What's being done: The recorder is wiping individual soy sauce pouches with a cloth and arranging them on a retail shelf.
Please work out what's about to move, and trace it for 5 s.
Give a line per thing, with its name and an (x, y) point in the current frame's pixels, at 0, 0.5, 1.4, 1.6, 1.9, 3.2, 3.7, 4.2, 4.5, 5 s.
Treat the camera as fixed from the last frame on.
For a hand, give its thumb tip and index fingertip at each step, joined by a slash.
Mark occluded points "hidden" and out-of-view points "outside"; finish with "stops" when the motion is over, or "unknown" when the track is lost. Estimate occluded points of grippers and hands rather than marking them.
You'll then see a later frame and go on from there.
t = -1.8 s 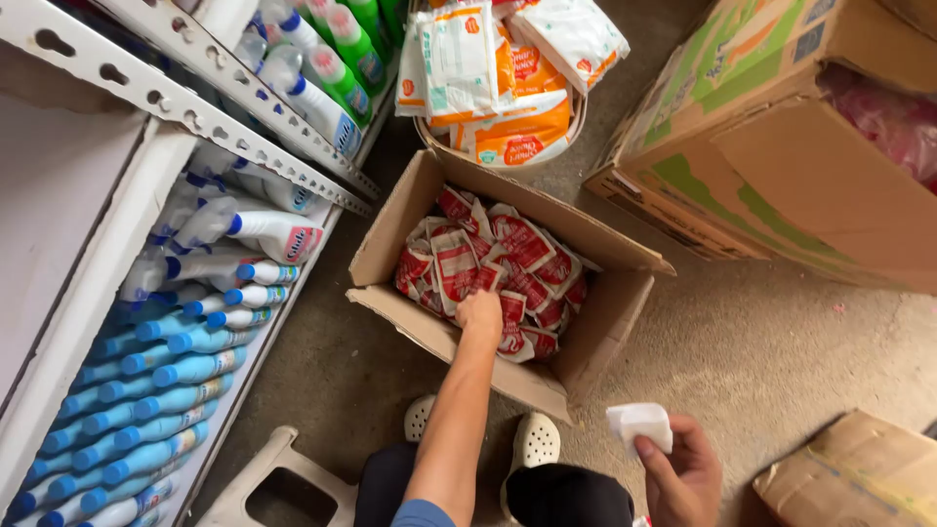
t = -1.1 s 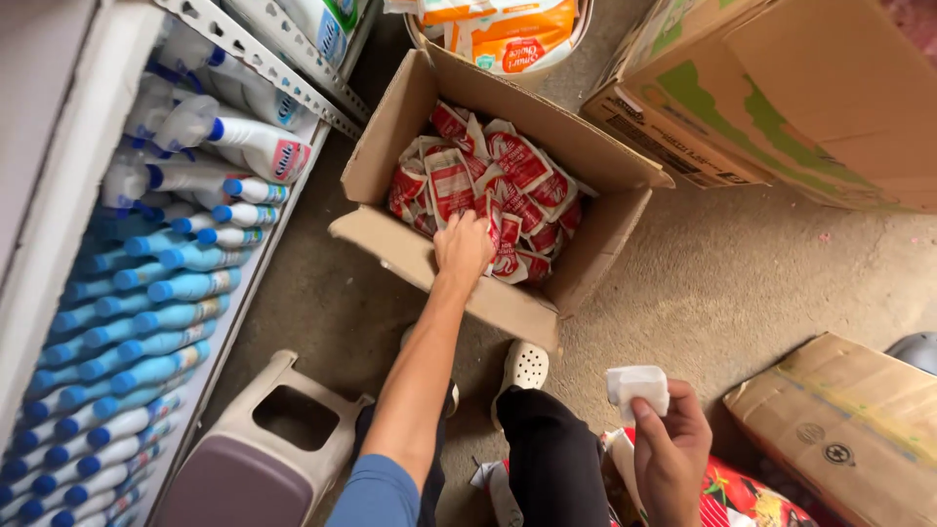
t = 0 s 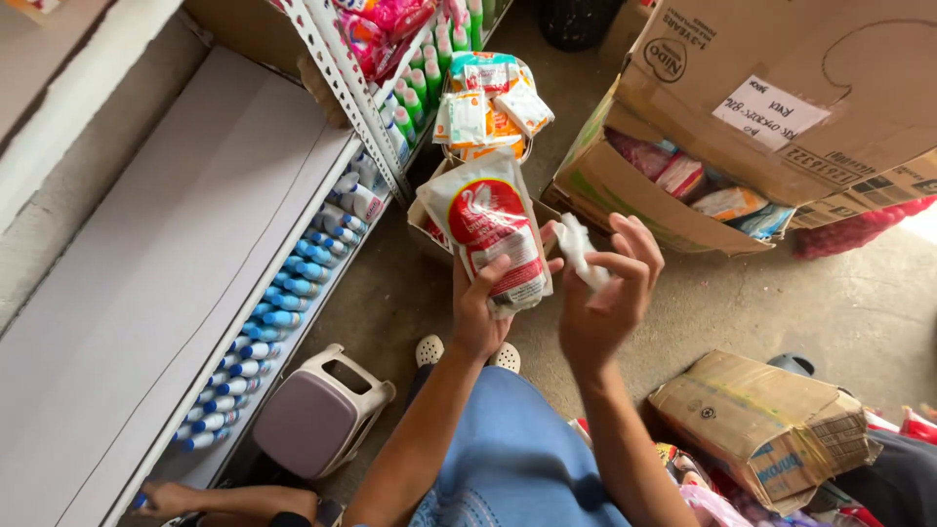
red and white soy sauce pouch: (490, 231) (448, 262) (425, 288) (450, 258) (502, 265) (525, 276) (491, 284) (488, 304) (482, 289) (475, 236)
small white wiping cloth: (580, 250) (462, 259) (381, 242) (389, 284) (440, 233) (550, 263) (463, 245) (479, 257) (442, 324) (457, 302)
left hand: (508, 258)/(482, 202) (441, 293)/(455, 249) (419, 294)/(422, 242) (386, 277)/(458, 255) (449, 269)/(497, 234) (493, 281)/(502, 238) (495, 301)/(477, 244) (490, 328)/(470, 256) (407, 293)/(505, 262) (433, 237)/(484, 200)
right hand: (574, 248)/(589, 257) (428, 354)/(458, 250) (366, 339)/(383, 238) (388, 398)/(386, 305) (440, 348)/(447, 236) (554, 387)/(545, 277) (461, 379)/(468, 256) (455, 363)/(475, 251) (453, 444)/(441, 353) (464, 405)/(452, 329)

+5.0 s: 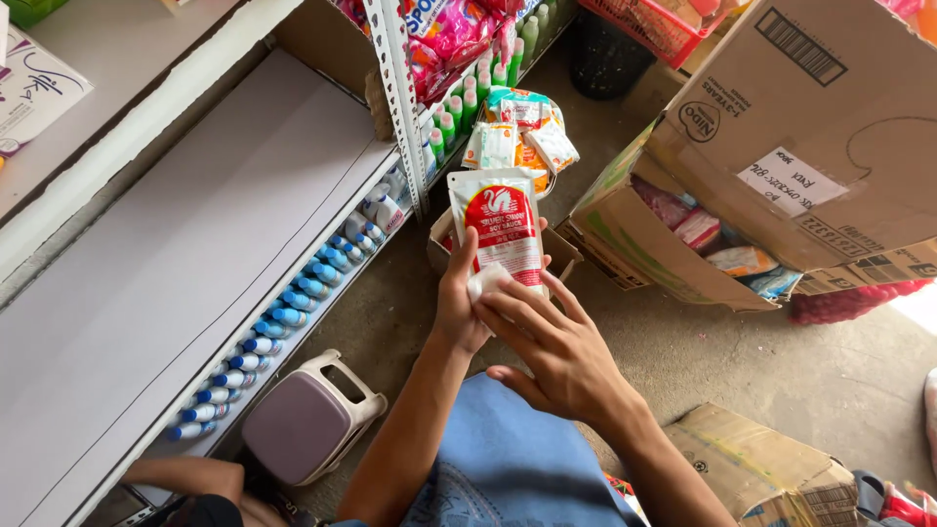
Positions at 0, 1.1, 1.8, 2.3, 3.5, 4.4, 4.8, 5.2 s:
red and white soy sauce pouch: (499, 234) (508, 256) (521, 290) (520, 249) (525, 267) (511, 244) (534, 264) (530, 261)
small white wiping cloth: (488, 284) (524, 265) (515, 225) (494, 262) (509, 238) (517, 293) (550, 231) (557, 235)
left hand: (463, 229)/(509, 204) (466, 252)/(499, 232) (490, 273)/(517, 248) (447, 233)/(522, 232) (466, 252)/(516, 234) (461, 231)/(529, 212) (501, 251)/(513, 215) (484, 249)/(521, 223)
right hand: (486, 378)/(478, 310) (539, 353)/(527, 265) (504, 317)/(515, 227) (502, 357)/(495, 274) (500, 353)/(504, 250) (516, 387)/(520, 301) (541, 315)/(542, 243) (567, 323)/(557, 241)

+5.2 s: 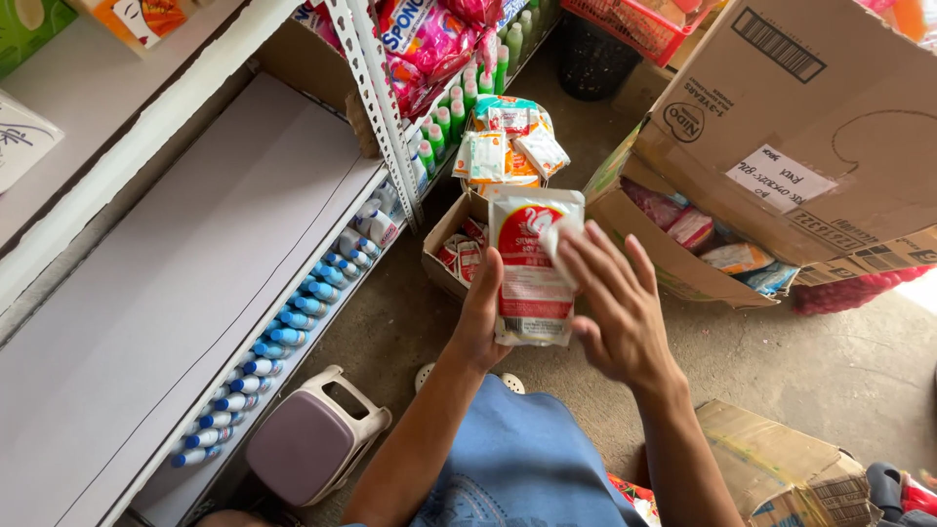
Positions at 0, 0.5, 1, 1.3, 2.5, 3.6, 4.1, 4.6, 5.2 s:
red and white soy sauce pouch: (533, 265) (521, 244) (510, 235) (507, 230) (497, 225) (504, 236) (499, 231) (510, 224) (529, 234)
small white wiping cloth: (558, 242) (500, 306) (542, 321) (523, 339) (571, 280) (561, 316) (547, 308) (599, 291) (651, 268)
left hand: (485, 255)/(522, 226) (470, 238)/(532, 212) (466, 234)/(522, 197) (462, 231)/(517, 196) (484, 234)/(485, 178) (494, 236)/(489, 190) (487, 227)/(469, 182) (475, 211)/(498, 177) (513, 250)/(508, 210)
right hand: (572, 333)/(558, 246) (531, 390)/(502, 322) (538, 349)/(536, 337) (522, 347)/(528, 339) (566, 294)/(545, 260) (570, 307)/(555, 311) (525, 312)/(508, 287) (603, 306)/(600, 295) (662, 277)/(671, 258)

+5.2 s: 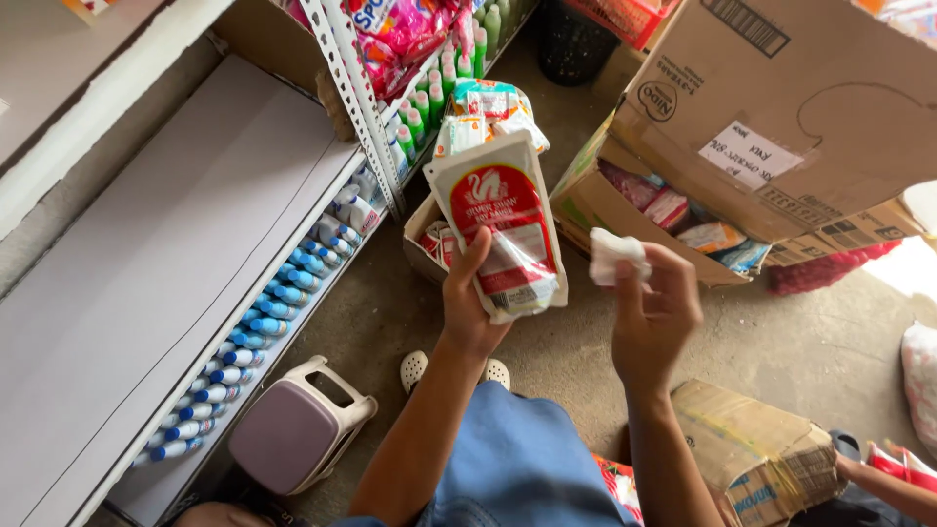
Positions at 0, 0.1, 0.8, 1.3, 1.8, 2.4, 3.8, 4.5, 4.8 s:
red and white soy sauce pouch: (501, 227) (509, 236) (476, 257) (491, 262) (487, 259) (478, 264) (451, 282) (444, 264) (478, 260)
small white wiping cloth: (616, 256) (577, 261) (470, 309) (441, 285) (427, 268) (420, 283) (461, 285) (462, 311) (476, 240)
left hand: (485, 243)/(481, 204) (499, 246)/(487, 207) (416, 250)/(480, 209) (427, 244)/(523, 219) (430, 252)/(486, 227) (417, 274)/(508, 246) (436, 288)/(453, 237) (403, 250)/(446, 194) (439, 251)/(476, 210)
right hand: (626, 265)/(635, 246) (584, 272)/(569, 242) (470, 381)/(465, 315) (453, 389)/(448, 279) (445, 353)/(428, 255) (453, 362)/(427, 289) (467, 381)/(460, 273) (494, 417)/(455, 301) (504, 345)/(477, 230)

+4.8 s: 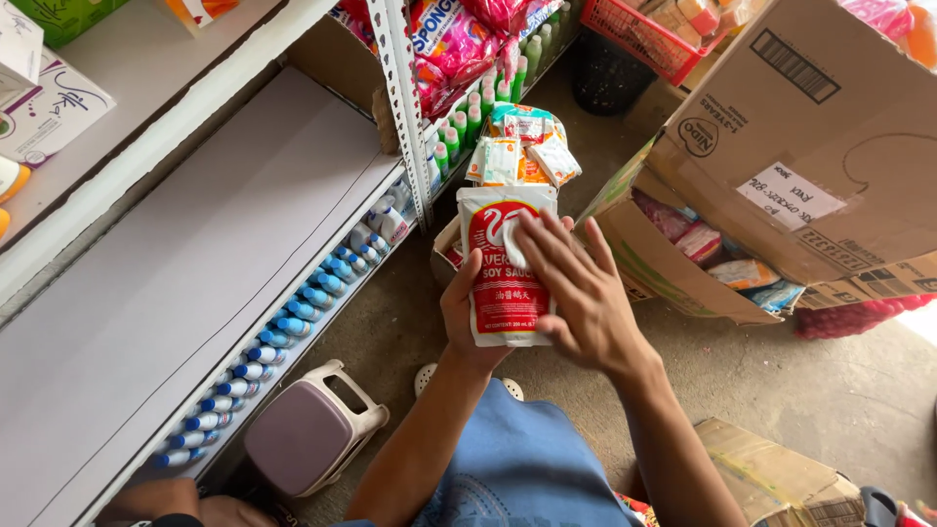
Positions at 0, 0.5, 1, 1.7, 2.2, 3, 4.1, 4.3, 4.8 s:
red and white soy sauce pouch: (507, 266) (487, 264) (493, 261) (508, 242) (503, 242) (486, 262) (545, 311) (524, 315) (465, 313)
small white wiping cloth: (517, 242) (519, 298) (519, 258) (532, 298) (489, 304) (484, 312) (532, 284) (543, 302) (543, 334)
left hand: (471, 253)/(509, 219) (458, 252)/(497, 205) (466, 252)/(504, 208) (510, 234)/(487, 178) (465, 222)/(510, 196) (456, 255)/(491, 211) (514, 306)/(543, 268) (521, 320)/(504, 277) (446, 316)/(444, 273)
right hand: (538, 343)/(516, 234) (529, 389)/(517, 293) (545, 328)/(522, 247) (527, 343)/(528, 284) (491, 364)/(486, 293) (511, 402)/(483, 301) (557, 358)/(521, 275) (570, 360)/(533, 280) (551, 329)/(530, 317)

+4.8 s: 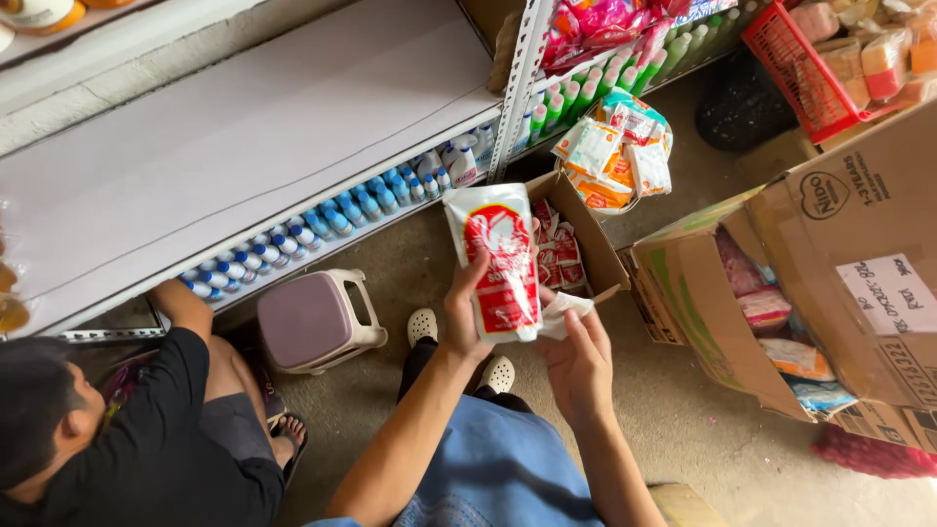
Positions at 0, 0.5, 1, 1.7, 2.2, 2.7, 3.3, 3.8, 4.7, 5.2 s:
red and white soy sauce pouch: (496, 263) (438, 147) (386, 74) (390, 28) (387, 33) (380, 65) (393, 32) outside outside outside
small white wiping cloth: (564, 313) (484, 170) (445, 128) (440, 115) (442, 113) (453, 115) (453, 120) (471, 136) (459, 119) (481, 126)
left hand: (479, 255)/(493, 218) (441, 152)/(428, 140) (370, 66)/(376, 66) (378, 23)/(373, 20) (364, 29)/(362, 20) (420, 152)/(419, 149) (407, 65)/(391, 39) (420, 10)/outside (428, 26)/(408, 0) (480, 161)/(473, 124)
right hand: (574, 311)/(558, 292) (471, 172)/(476, 167) (439, 132)/(442, 125) (433, 114)/(438, 115) (435, 114)/(439, 114) (446, 114)/(452, 113) (447, 124)/(448, 118) (470, 133)/(473, 130) (455, 119)/(456, 111) (479, 128)/(477, 130)

